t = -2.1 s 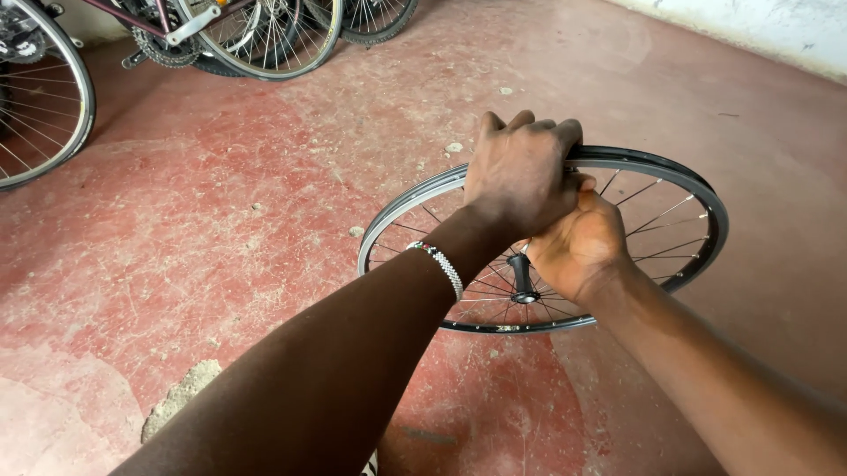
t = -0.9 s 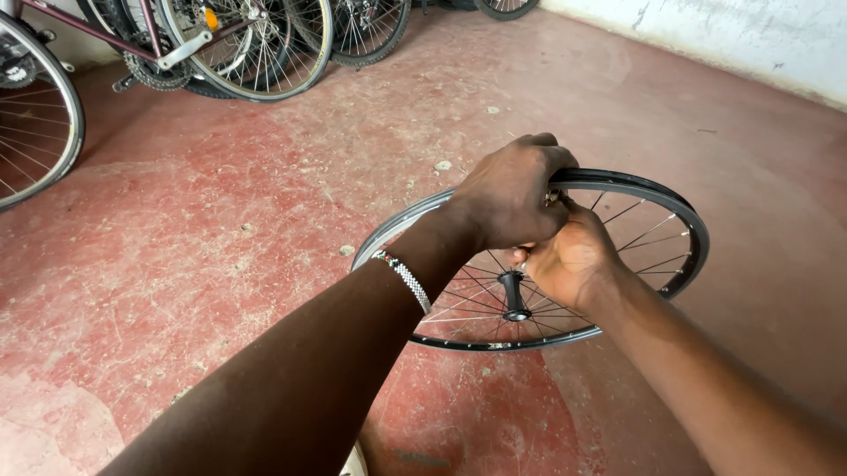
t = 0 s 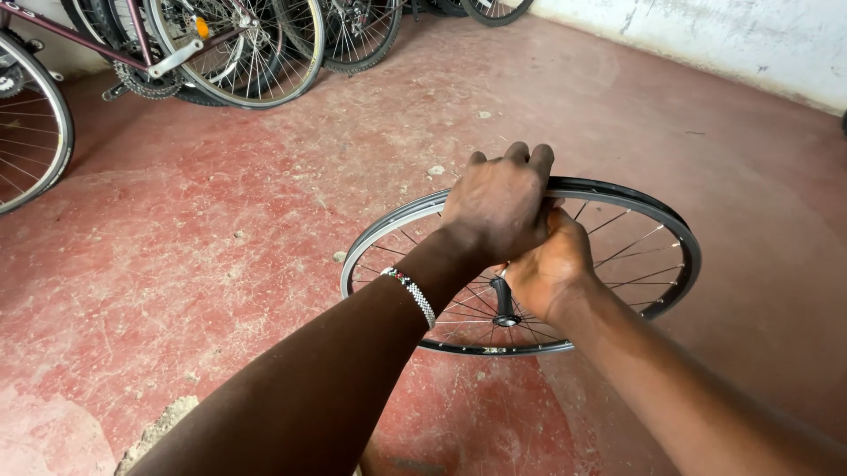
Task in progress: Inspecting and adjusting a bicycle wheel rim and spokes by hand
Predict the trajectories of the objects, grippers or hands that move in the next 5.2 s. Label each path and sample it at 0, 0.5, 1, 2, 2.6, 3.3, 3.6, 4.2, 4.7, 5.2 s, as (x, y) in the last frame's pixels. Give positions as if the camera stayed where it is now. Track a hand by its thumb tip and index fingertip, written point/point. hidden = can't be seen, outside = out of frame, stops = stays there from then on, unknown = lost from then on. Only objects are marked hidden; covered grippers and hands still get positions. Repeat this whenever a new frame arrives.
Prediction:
left hand: (549, 213)/(536, 175) (567, 209)/(564, 187) (545, 224)/(570, 191) (551, 210)/(549, 187) (557, 216)/(562, 195) (537, 229)/(554, 192) (551, 219)/(552, 193) (539, 234)/(554, 192) (537, 221)/(540, 193) (538, 210)/(537, 182)
right hand: (557, 194)/(550, 202) (566, 186)/(560, 194) (581, 182)/(574, 191) (563, 196)/(543, 193) (563, 187)/(552, 190) (545, 205)/(543, 210) (531, 214)/(533, 221) (538, 214)/(550, 219) (546, 211)/(557, 215) (532, 217)/(533, 215)

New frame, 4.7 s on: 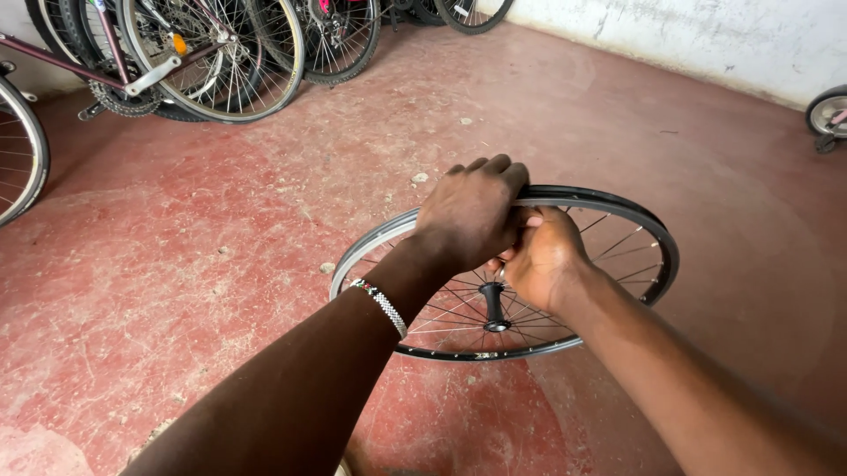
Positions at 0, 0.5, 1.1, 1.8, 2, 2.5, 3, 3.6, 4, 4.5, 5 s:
left hand: (512, 221)/(514, 194) (513, 210)/(510, 183) (499, 224)/(503, 193) (509, 211)/(525, 189) (511, 213)/(514, 193) (521, 209)/(520, 184) (524, 208)/(521, 192) (523, 212)/(515, 192) (519, 202)/(502, 186) (541, 196)/(527, 184) (540, 191)/(525, 188)
right hand: (521, 211)/(532, 215) (508, 217)/(509, 215) (512, 208)/(520, 215) (512, 213)/(525, 219) (514, 213)/(525, 214) (526, 194)/(527, 200) (544, 195)/(538, 206) (544, 191)/(531, 213) (534, 189)/(499, 213) (523, 206)/(513, 205) (529, 194)/(519, 195)

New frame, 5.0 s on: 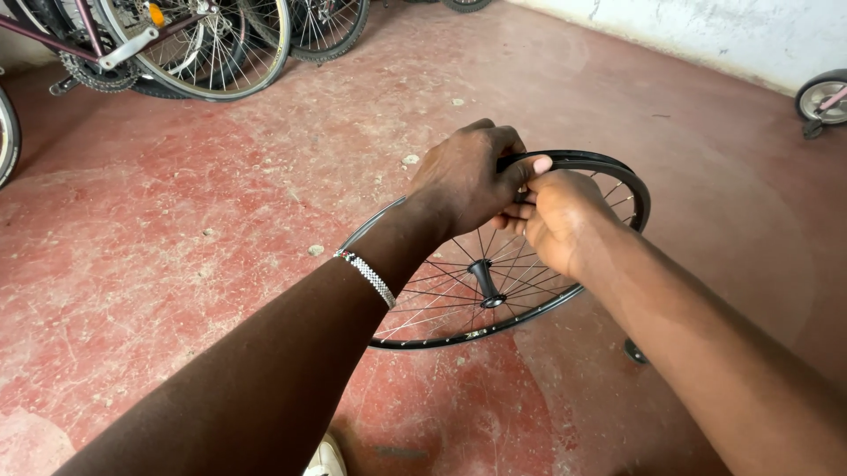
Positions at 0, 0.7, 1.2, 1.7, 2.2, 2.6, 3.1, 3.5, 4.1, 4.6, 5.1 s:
small metal spoke wrench: (521, 196) (524, 199) (526, 200) (541, 205) (538, 212) hidden hidden hidden hidden hidden hidden
left hand: (535, 169)/(520, 167) (529, 177)/(514, 162) (509, 182)/(501, 167) (519, 144)/(507, 160) (518, 148)/(518, 151) (521, 148)/(520, 154) (517, 147)/(513, 155) (514, 147)/(518, 144) (514, 150)/(521, 147) (514, 151)/(521, 150) (517, 154)/(520, 154)
right hand: (523, 173)/(513, 174) (518, 194)/(501, 188) (535, 189)/(533, 179) (511, 179)/(522, 171) (509, 173)/(518, 169) (509, 176)/(520, 166) (506, 174)/(505, 169) (507, 173)/(509, 164) (504, 174)/(512, 166) (502, 173)/(515, 168) (513, 177)/(521, 168)

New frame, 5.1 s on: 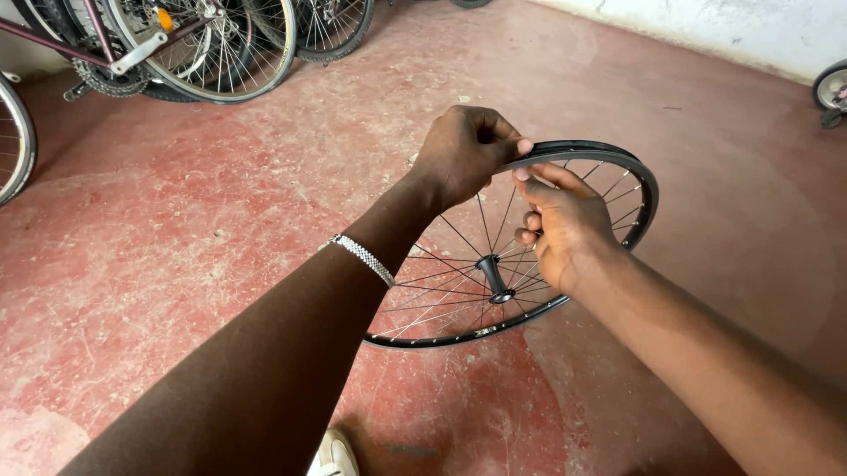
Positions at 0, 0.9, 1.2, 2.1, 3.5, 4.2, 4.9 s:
left hand: (522, 151)/(524, 150) (523, 150)/(523, 151) (520, 152)/(523, 151) (512, 150)/(510, 148) (502, 147)/(504, 148) (506, 148)/(509, 150) (510, 150)/(514, 149)
right hand: (518, 174)/(526, 164) (518, 170)/(527, 164) (514, 172)/(526, 167) (507, 172)/(514, 164) (505, 172)/(503, 161) (508, 173)/(499, 170) (508, 169)/(513, 166)

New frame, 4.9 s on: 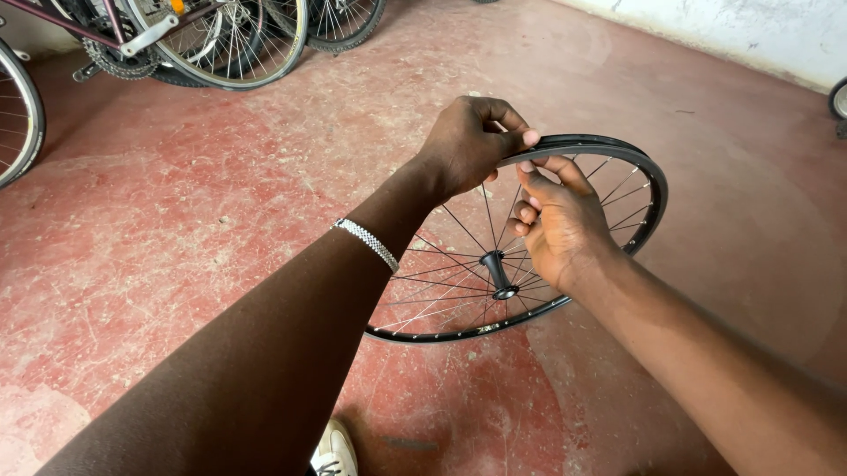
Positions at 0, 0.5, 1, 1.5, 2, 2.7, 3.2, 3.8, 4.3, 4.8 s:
black spoked bicycle wheel: (500, 255) (499, 255) (495, 260) (495, 266) (499, 267) (504, 264) (501, 265) (507, 263) (504, 263) (516, 265)
left hand: (527, 141)/(532, 141) (524, 140)/(521, 145) (526, 138)/(537, 162) (523, 180)/(533, 163) (524, 175)/(528, 163) (536, 168)/(555, 153) (535, 164)/(536, 165) (540, 171)/(561, 158) (533, 169)/(543, 151) (529, 169)/(538, 156)
right hand: (525, 161)/(529, 158) (539, 159)/(535, 162) (550, 143)/(558, 145) (560, 149)/(553, 149) (548, 139)/(544, 139) (571, 129)/(577, 134) (556, 130)/(565, 137) (567, 129)/(575, 137) (561, 130)/(572, 129) (542, 131)/(539, 131)

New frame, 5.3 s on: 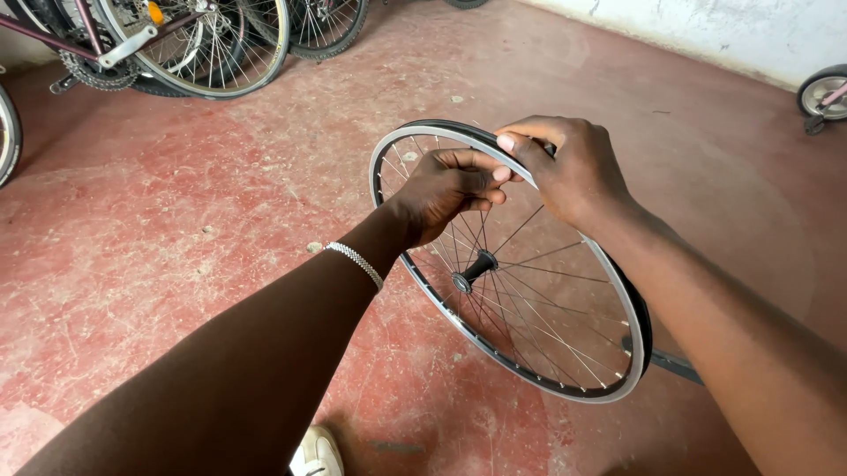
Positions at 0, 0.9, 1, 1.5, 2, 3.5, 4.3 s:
right hand: (521, 138)/(504, 144) (511, 140)/(501, 145) (512, 140)/(505, 145) (522, 139)/(515, 142) (517, 140)/(507, 142) (514, 142)/(505, 141) (513, 136)/(522, 148)

